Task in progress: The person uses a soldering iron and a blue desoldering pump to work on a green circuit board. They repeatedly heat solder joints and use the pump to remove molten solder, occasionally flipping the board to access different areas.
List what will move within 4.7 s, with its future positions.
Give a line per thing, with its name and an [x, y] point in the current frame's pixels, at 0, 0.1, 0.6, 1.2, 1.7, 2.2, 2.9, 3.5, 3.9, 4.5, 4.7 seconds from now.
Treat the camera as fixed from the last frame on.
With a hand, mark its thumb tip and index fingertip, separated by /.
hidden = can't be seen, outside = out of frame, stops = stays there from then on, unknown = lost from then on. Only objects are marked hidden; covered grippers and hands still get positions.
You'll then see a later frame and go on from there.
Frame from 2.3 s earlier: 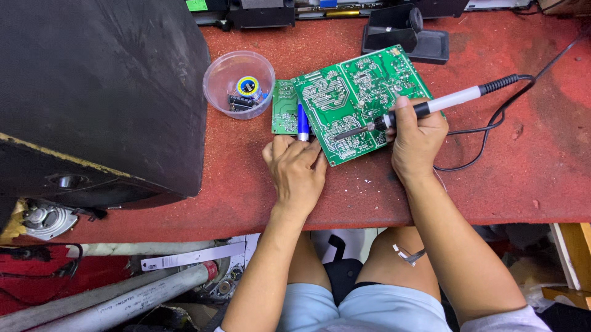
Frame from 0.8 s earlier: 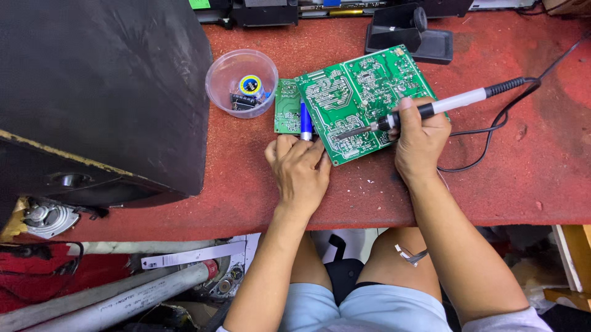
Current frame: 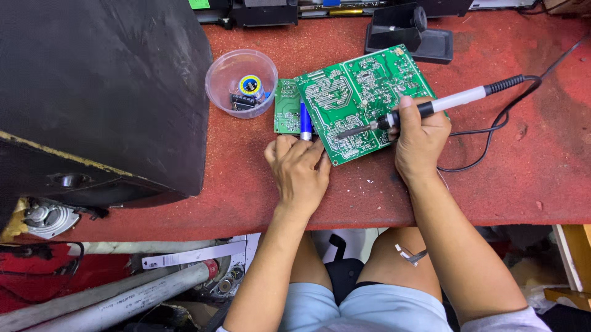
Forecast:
left hand: [327, 153]/[326, 144] [327, 154]/[326, 144] [326, 155]/[326, 144] [327, 156]/[325, 142] [327, 156]/[326, 141] [326, 157]/[326, 141] [319, 155]/[324, 144] [326, 160]/[326, 160] stops

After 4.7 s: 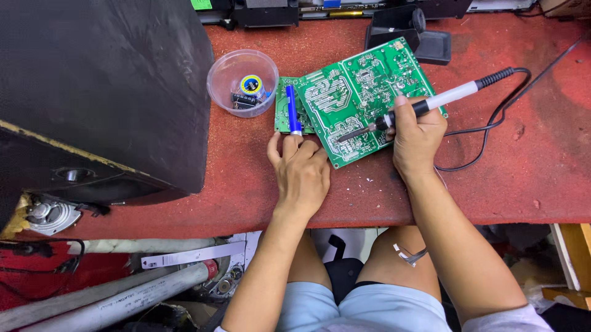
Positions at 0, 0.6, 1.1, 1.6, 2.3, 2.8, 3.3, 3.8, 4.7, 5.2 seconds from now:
left hand: [325, 159]/[325, 159] [322, 157]/[322, 152] [325, 155]/[324, 148] [323, 154]/[316, 131] [316, 156]/[317, 145] [319, 152]/[321, 153] [322, 161]/[323, 157] [326, 163]/[323, 160] [320, 153]/[318, 145] [318, 150]/[318, 142]

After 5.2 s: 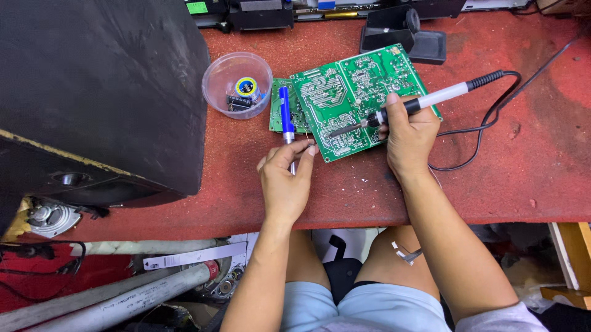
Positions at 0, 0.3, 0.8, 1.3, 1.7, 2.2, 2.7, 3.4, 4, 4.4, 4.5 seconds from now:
soldering iron with white and black handle: [417, 104] [424, 103] [427, 102] [426, 102] [431, 104] [387, 145] [356, 161] [413, 121] [470, 115] [425, 127] [428, 126]
large green circuit board: [365, 102] [365, 102] [365, 102] [365, 102] [365, 102] [365, 102] [363, 103] [369, 70] [405, 62] [376, 75] [379, 74]
blue and silver desoldering pump: [289, 138] [289, 138] [289, 138] [289, 138] [288, 141] [274, 138] [277, 137] [275, 135] [271, 138] [278, 146] [280, 149]
clear round plastic tub of components: [237, 86] [237, 86] [237, 83] [235, 98] stops
left hand: [311, 151]/[311, 143] [318, 157]/[316, 149] [260, 92]/[256, 88] [253, 99]/[239, 88] [301, 155]/[281, 148] [281, 153]/[264, 135] [281, 152]/[266, 135] [278, 152]/[263, 136] [273, 158]/[264, 146] [300, 157]/[283, 147] [314, 151]/[305, 148]
right hand: [393, 95]/[389, 108] [400, 93]/[395, 106] [405, 91]/[399, 105] [405, 91]/[399, 105] [417, 89]/[406, 103] [360, 129]/[367, 119] [331, 162]/[337, 144] [377, 112]/[405, 100] [436, 94]/[480, 90] [387, 120]/[426, 109] [390, 117]/[429, 107]

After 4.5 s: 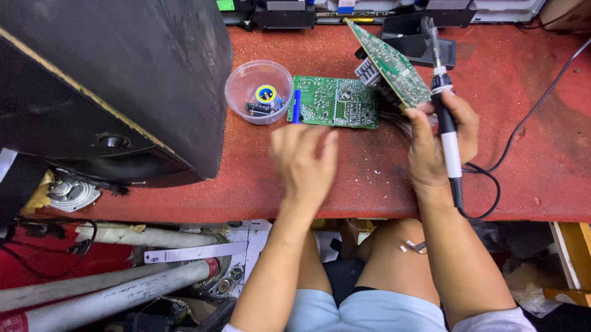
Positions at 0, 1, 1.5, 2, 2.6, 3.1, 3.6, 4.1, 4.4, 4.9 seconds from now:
soldering iron with white and black handle: [444, 114] [417, 141] [435, 131] [445, 133] [410, 144] [420, 134] [462, 86] [440, 96] [435, 98] [435, 98]
large green circuit board: [395, 71] [388, 95] [390, 91] [392, 92] [385, 99] [375, 105] stops
left hand: [335, 135]/[326, 132] [367, 131]/[365, 130] [377, 128]/[369, 118] [379, 122]/[373, 117] [356, 131]/[352, 127] [339, 143]/[341, 133] [331, 150]/[339, 139] [357, 161]/[340, 137] stops
right hand: [408, 106]/[446, 96] [381, 136]/[411, 124] [396, 126]/[433, 113] [406, 127]/[450, 112] [374, 141]/[403, 127] [406, 128]/[412, 116] [481, 73]/[444, 85] [434, 83]/[407, 96] [426, 86]/[403, 100] [427, 87]/[403, 101]

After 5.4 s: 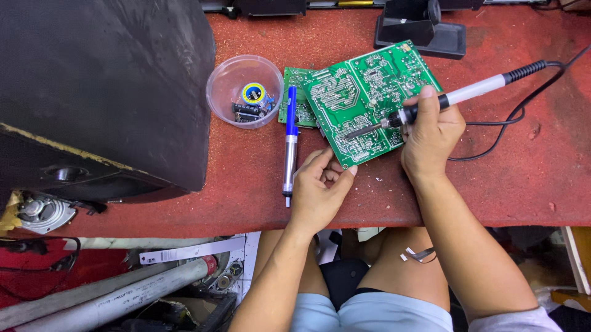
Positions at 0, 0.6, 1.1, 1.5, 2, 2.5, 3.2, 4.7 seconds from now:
blue and silver desoldering pump: [291, 144] [291, 144] [291, 144] [291, 144] [275, 142] [268, 131] [266, 142] [272, 146]
left hand: [355, 172]/[339, 146] [352, 171]/[339, 145] [352, 171]/[339, 145] [351, 178]/[331, 154] [290, 152]/[269, 137] [273, 137]/[268, 128] [253, 145]/[283, 140] [259, 147]/[289, 144]
right hand: [428, 87]/[408, 102] [418, 88]/[409, 104] stops

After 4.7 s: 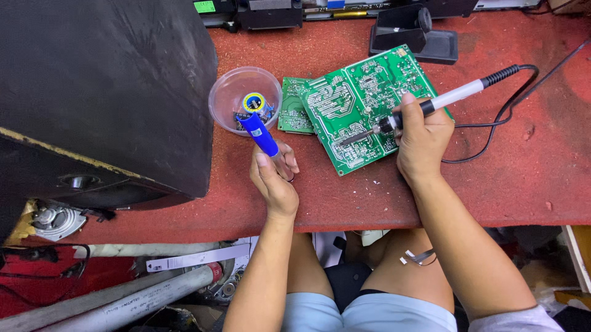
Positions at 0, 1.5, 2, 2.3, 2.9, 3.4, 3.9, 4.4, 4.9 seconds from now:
blue and silver desoldering pump: [272, 153] [270, 153] [270, 154] [265, 148] [282, 138] [298, 134] [296, 132] [295, 140] [295, 140]
left hand: [259, 154]/[287, 151] [257, 156]/[287, 152] [257, 156]/[286, 151] [259, 152]/[275, 138] [285, 143]/[277, 127] [306, 137]/[279, 126] [300, 139]/[288, 131] [317, 149]/[309, 144] [336, 169]/[329, 155]

